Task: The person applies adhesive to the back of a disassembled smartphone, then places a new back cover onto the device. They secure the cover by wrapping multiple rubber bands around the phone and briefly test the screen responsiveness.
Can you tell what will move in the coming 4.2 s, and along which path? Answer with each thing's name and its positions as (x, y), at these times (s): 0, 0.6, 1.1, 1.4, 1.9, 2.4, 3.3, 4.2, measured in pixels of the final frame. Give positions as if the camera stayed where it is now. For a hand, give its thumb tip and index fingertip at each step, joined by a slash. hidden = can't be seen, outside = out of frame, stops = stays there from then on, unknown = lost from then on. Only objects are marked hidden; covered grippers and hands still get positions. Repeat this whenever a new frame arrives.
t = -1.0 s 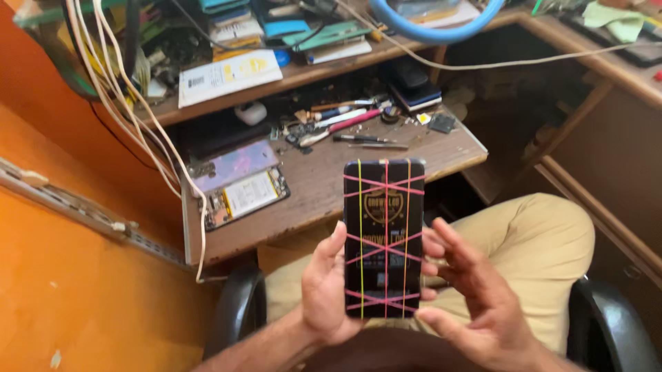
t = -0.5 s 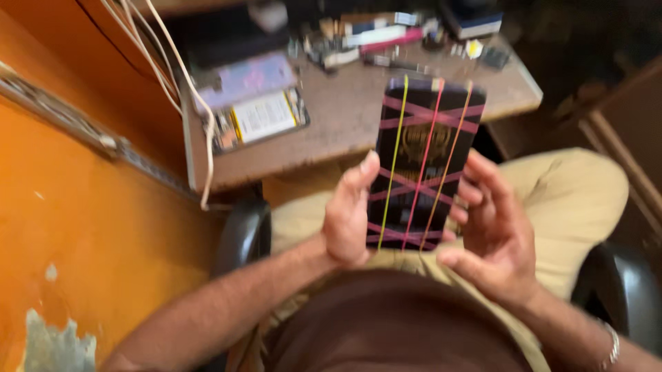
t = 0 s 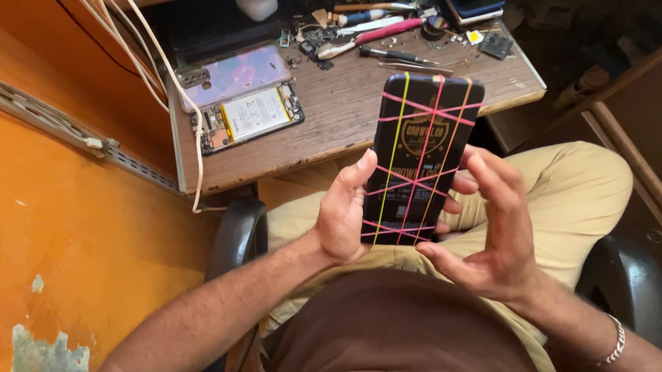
smartphone wrapped in rubber bands: (422, 162) (422, 173) (426, 179) (428, 187) (421, 178) (413, 169) (412, 172) (422, 175)
left hand: (367, 151)/(441, 152) (378, 152)/(442, 166) (385, 155)/(453, 172) (391, 158)/(458, 183) (382, 154)/(444, 168) (369, 146)/(437, 156) (369, 152)/(442, 155) (378, 152)/(448, 151)
right hand: (419, 245)/(476, 162) (413, 277)/(403, 229) (424, 294)/(414, 229) (496, 216)/(497, 131) (432, 286)/(422, 224) (401, 300)/(387, 246) (422, 259)/(423, 203) (416, 261)/(420, 186)

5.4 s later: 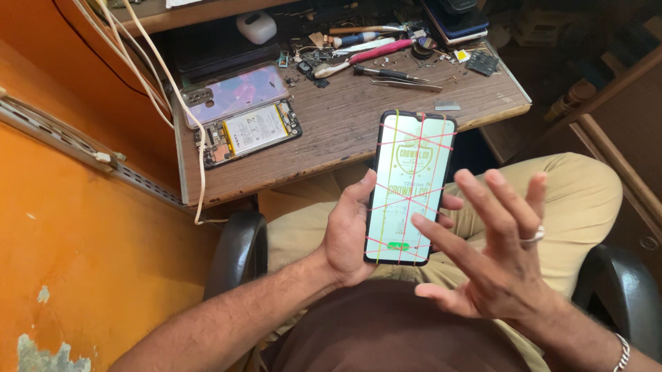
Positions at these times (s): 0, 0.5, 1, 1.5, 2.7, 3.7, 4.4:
smartphone wrapped in rubber bands: (410, 189) (412, 190) (404, 185) (407, 185) (404, 191) (438, 200) (439, 193)
left hand: (368, 167)/(438, 171) (371, 171)/(430, 175) (364, 164)/(434, 167) (365, 167)/(427, 172) (357, 166)/(437, 175) (409, 212)/(451, 194) (406, 209)/(450, 195)
right hand: (412, 286)/(416, 216) (397, 294)/(397, 224) (413, 293)/(417, 222) (401, 303)/(401, 233) (438, 290)/(480, 217) (423, 253)/(488, 176) (426, 245)/(480, 164)

